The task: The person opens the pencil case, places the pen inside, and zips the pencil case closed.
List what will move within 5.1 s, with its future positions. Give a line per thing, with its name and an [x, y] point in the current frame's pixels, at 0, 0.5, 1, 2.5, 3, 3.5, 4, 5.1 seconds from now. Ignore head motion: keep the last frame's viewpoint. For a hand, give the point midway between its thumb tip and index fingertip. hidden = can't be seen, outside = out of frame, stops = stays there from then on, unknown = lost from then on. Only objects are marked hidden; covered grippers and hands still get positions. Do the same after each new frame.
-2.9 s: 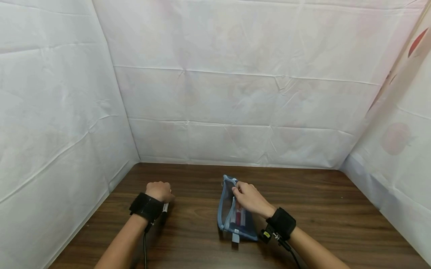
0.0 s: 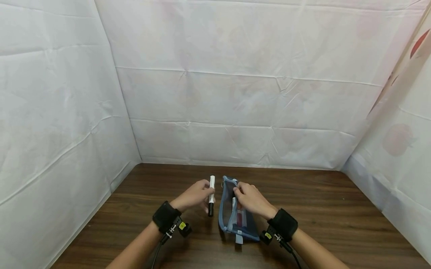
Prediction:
white marker with black cap: [211, 196] [217, 198] [220, 200] [227, 205] [230, 207] [230, 208] [230, 208] hidden
left hand: [213, 191] [218, 194] [220, 197] [229, 206] [232, 207] stops

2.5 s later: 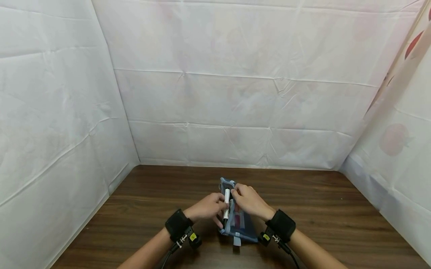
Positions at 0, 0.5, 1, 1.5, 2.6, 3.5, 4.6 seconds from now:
white marker with black cap: [226, 206] [229, 208] [228, 208] [229, 209] hidden hidden [240, 220]
left hand: [228, 207] [231, 208] [231, 209] [232, 209] [231, 210] [235, 213] [224, 203]

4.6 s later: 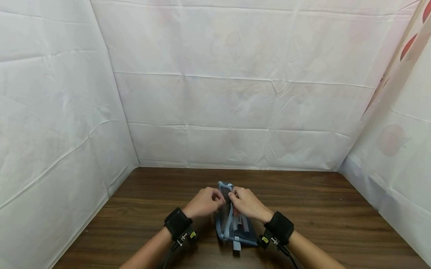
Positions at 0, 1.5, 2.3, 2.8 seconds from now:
left hand: [223, 203] [220, 188] [219, 193] [221, 197]
right hand: [229, 200] [228, 202] [226, 201] [225, 187]

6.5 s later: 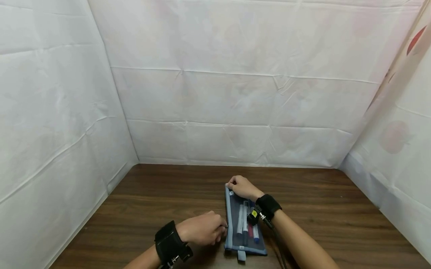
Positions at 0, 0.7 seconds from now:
left hand: [224, 236] [223, 248]

